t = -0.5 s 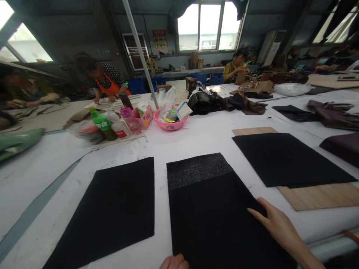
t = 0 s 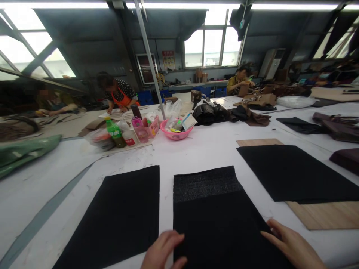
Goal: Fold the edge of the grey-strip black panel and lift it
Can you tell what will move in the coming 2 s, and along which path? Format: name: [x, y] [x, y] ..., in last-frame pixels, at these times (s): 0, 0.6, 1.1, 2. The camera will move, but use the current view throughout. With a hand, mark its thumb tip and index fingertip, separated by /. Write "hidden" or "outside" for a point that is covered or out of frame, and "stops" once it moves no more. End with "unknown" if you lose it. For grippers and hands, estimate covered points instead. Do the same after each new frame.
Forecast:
black fabric panel with grey strip: [219, 226] [216, 207] [214, 206] outside
left hand: [179, 237]/[181, 221] [179, 172]/[176, 176] [182, 176]/[180, 174] [145, 268]/[128, 263]
right hand: [262, 228]/[264, 226] [230, 169]/[230, 170] [230, 167]/[227, 169] [356, 235]/[328, 206]

